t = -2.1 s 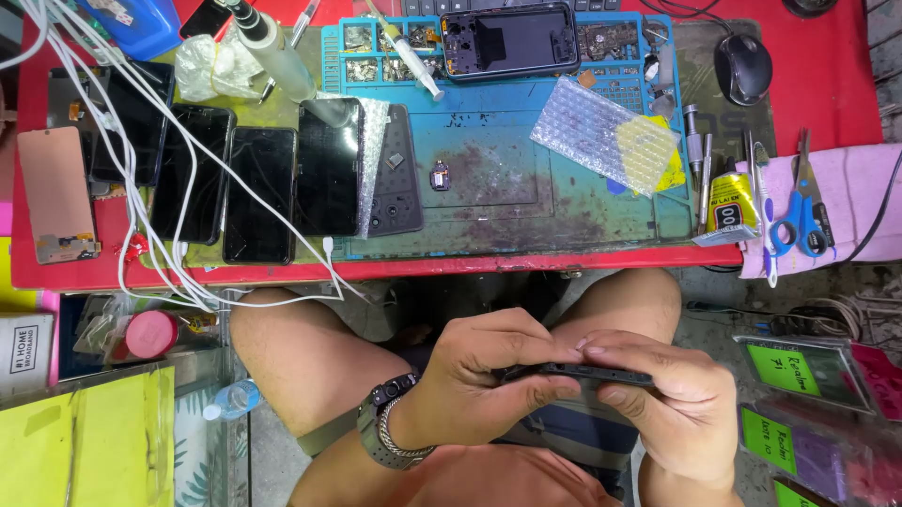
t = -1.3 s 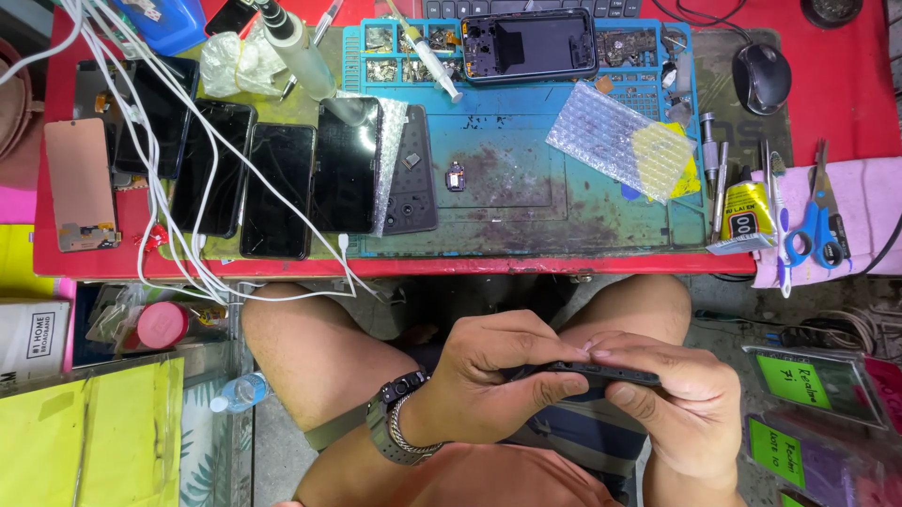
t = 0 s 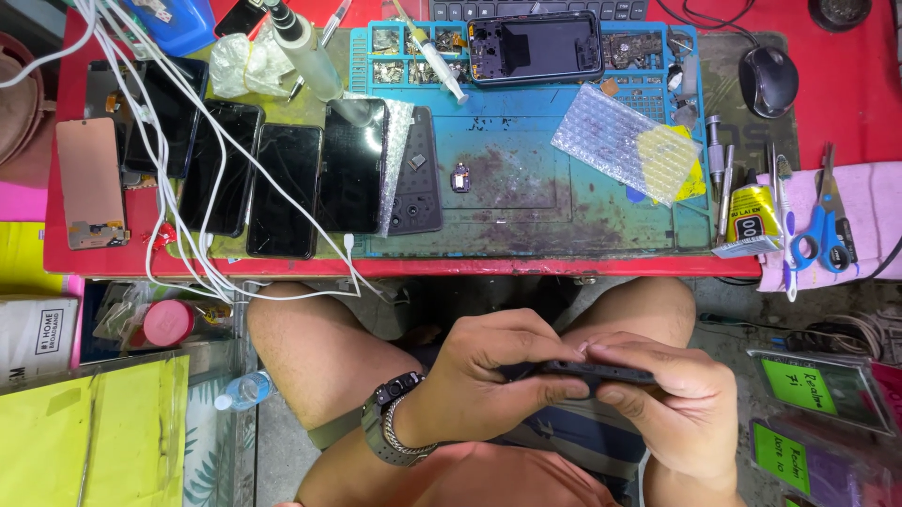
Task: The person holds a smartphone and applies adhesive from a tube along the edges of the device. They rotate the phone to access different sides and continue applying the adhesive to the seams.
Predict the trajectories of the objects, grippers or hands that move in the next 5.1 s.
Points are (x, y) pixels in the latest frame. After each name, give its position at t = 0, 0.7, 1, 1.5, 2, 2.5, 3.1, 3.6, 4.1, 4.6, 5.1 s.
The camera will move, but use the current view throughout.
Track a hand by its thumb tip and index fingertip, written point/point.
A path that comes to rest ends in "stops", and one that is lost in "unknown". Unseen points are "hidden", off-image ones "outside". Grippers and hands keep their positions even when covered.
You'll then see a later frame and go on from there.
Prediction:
black smartphone: (578, 372) (552, 367) (550, 369) (553, 358) (560, 356) (565, 359) (571, 336) (583, 306) (545, 347) (553, 355) (551, 345)
left hand: (584, 390)/(582, 359) (508, 380)/(520, 318) (517, 370)/(519, 344) (511, 352)/(513, 332) (515, 343)/(514, 327) (525, 350)/(520, 333) (514, 311)/(518, 302) (531, 319)/(527, 286) (556, 353)/(564, 340) (550, 362)/(557, 330) (528, 342)/(526, 325)
right hand: (600, 391)/(596, 354) (582, 406)/(576, 392) (587, 399)/(571, 371) outside/(818, 321) (615, 381)/(639, 356) (627, 377)/(646, 358) (654, 372)/(656, 307) (590, 321)/(595, 304) (559, 372)/(555, 375) (553, 368)/(562, 392) (572, 365)/(571, 346)

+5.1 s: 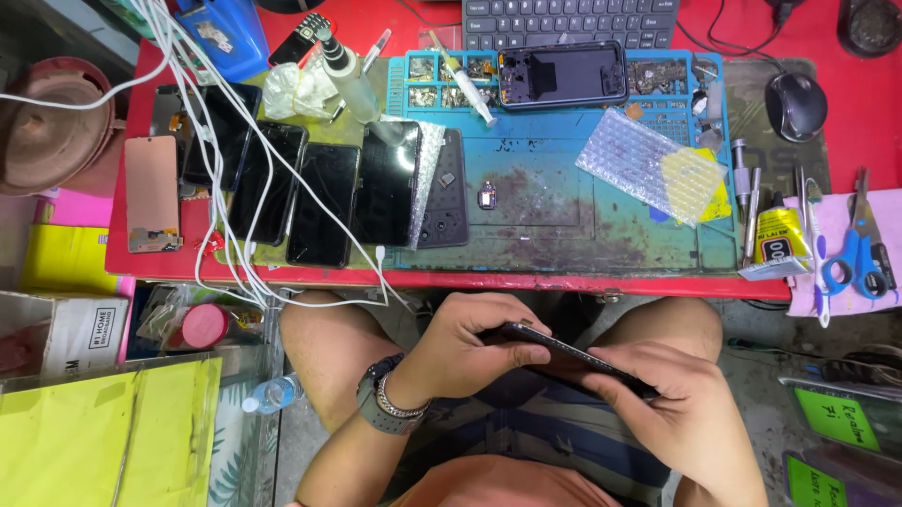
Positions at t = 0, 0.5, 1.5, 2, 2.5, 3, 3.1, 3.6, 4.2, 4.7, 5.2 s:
black smartphone: (571, 359) (570, 359) (562, 354) (565, 374) (579, 385) (573, 370) (576, 372) (575, 361) (575, 360) (581, 367) (581, 380)
left hand: (548, 355)/(546, 339) (552, 354)/(551, 337) (526, 332)/(524, 322) (532, 385)/(535, 346) (553, 396)/(547, 395) (562, 384)/(569, 380) (566, 391)/(568, 382) (574, 379)/(572, 377) (573, 375)/(562, 378) (579, 388)/(579, 350) (586, 385)/(594, 372)
right hand: (591, 381)/(590, 361) (593, 374)/(587, 368) (612, 371)/(609, 376) (586, 388)/(576, 379) (571, 398)/(577, 355) (596, 367)/(597, 367) (597, 371)/(597, 369) (589, 379)/(588, 353) (589, 369)/(607, 395) (597, 378)/(594, 382) (599, 394)/(596, 398)

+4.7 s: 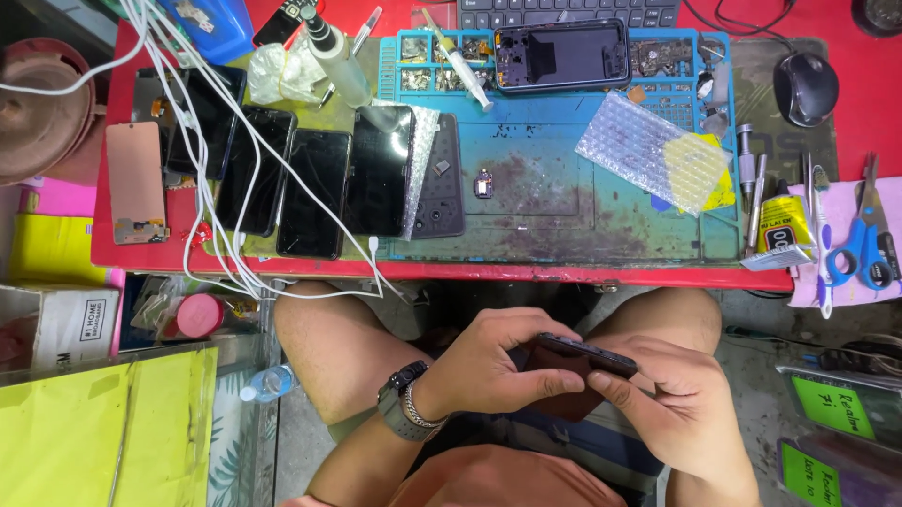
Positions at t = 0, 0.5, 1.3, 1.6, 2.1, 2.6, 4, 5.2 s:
black smartphone: (579, 362) (579, 376) (579, 378) (579, 384) (578, 375) (581, 378) (585, 375) (578, 343)
left hand: (577, 384)/(578, 345) (585, 383)/(594, 369) (576, 391)/(585, 372) (578, 395)/(591, 370) (577, 386)/(586, 362) (585, 396)/(589, 365) (541, 371)/(543, 350) (510, 308)/(519, 301)
right hand: (596, 373)/(593, 378) (598, 390)/(595, 394) (602, 391)/(584, 379) (602, 393)/(586, 379) (601, 392)/(583, 363) (597, 390)/(587, 365) (638, 400)/(647, 381) (647, 362)/(654, 346)

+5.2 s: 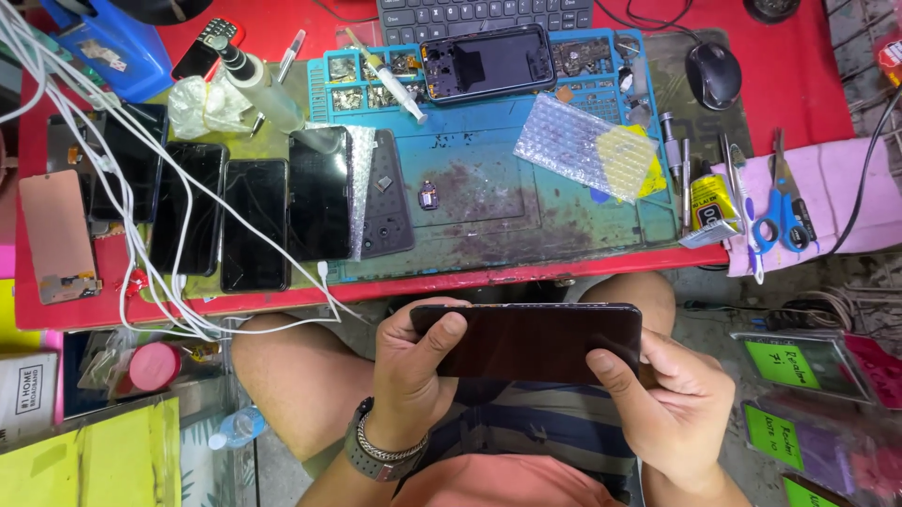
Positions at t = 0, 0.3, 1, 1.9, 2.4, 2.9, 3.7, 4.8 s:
black smartphone: (528, 342) (530, 340) (531, 326) (605, 295) (608, 295) (598, 300) (588, 307) (473, 226)
left hand: (458, 317)/(467, 309) (459, 316)/(465, 305) (457, 307)/(467, 310) (559, 309)/(539, 259) (570, 304)/(549, 269) (574, 302)/(556, 264) (546, 307)/(544, 293) (460, 270)/(447, 259)
right hand: (596, 351)/(601, 335) (596, 351)/(600, 335) (588, 343)/(597, 330) (675, 330)/(698, 221) (685, 316)/(686, 224) (682, 309)/(655, 231) (653, 308)/(635, 225) (497, 345)/(485, 326)

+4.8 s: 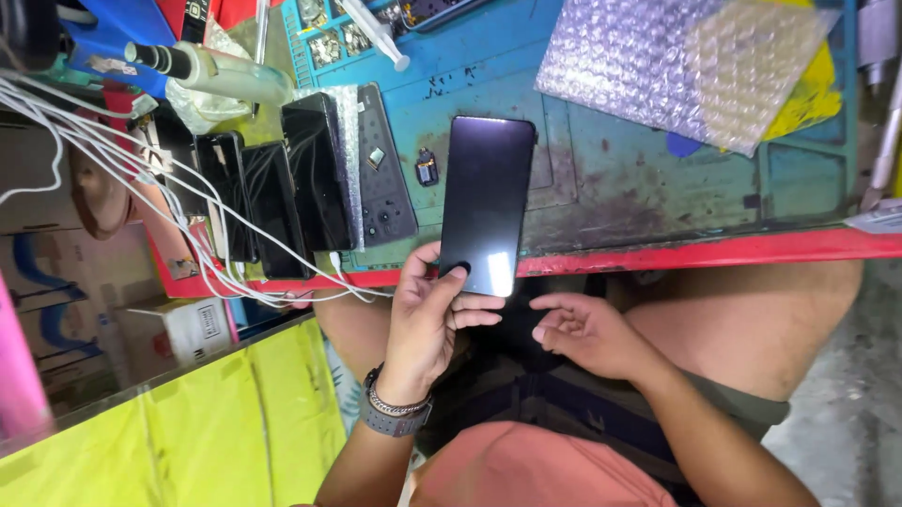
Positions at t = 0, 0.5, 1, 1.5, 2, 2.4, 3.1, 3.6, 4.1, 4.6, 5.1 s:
black smartphone: (486, 206) (475, 210) (486, 209) (493, 208) (490, 210) (489, 213) (479, 207) (467, 221) stops
yellow adhesive tube: (885, 197) (885, 197) (885, 197) (885, 197) (885, 197) (885, 197) (885, 197) (895, 187) (532, 430) outside (490, 495)
left hand: (462, 270)/(452, 252) (460, 275)/(444, 253) (477, 277)/(458, 242) (507, 246)/(505, 180) (510, 245)/(507, 179) (510, 247)/(508, 181) (481, 264)/(490, 211) (466, 363)/(473, 313) (451, 494)/(477, 391) (410, 496)/(445, 450) (446, 470)/(464, 436)
right hand: (537, 335)/(529, 308) (552, 318)/(546, 297) (556, 323)/(555, 325) (553, 316)/(551, 325) (552, 312)/(545, 314) (551, 313)/(544, 312) (631, 329)/(628, 295) (888, 190)/outside (592, 421)/(597, 422) (541, 445)/(533, 408) (595, 415)/(598, 363)

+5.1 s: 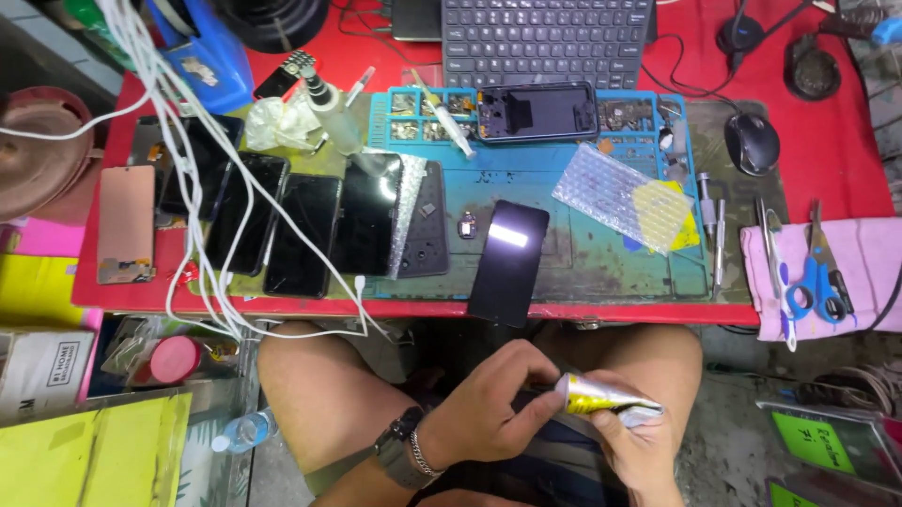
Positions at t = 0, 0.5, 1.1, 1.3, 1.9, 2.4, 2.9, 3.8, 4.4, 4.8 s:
yellow adhesive tube: (603, 399) (761, 328) (716, 303) (677, 311) (687, 333) (685, 328) (651, 284) (602, 214) stops
small black tube cap: (541, 383) (540, 280) (539, 199) (539, 178) stops
left hand: (559, 394)/(553, 384) (548, 221)/(528, 262) (548, 190)/(545, 197) (643, 298)/(657, 269) (555, 315)/(541, 331) (527, 379)/(501, 385) (488, 419)/(477, 415) (531, 264)/(541, 215) (530, 259)/(552, 207) (532, 262)/(552, 206)
right hand: (600, 412)/(590, 381) (769, 342)/(760, 323) (730, 312)/(719, 293) (689, 318)/(685, 296) (703, 342)/(685, 321) (700, 335)/(687, 327) (652, 286)/(668, 308) (602, 214)/(612, 217) (602, 212)/(616, 222) (601, 211)/(619, 228)

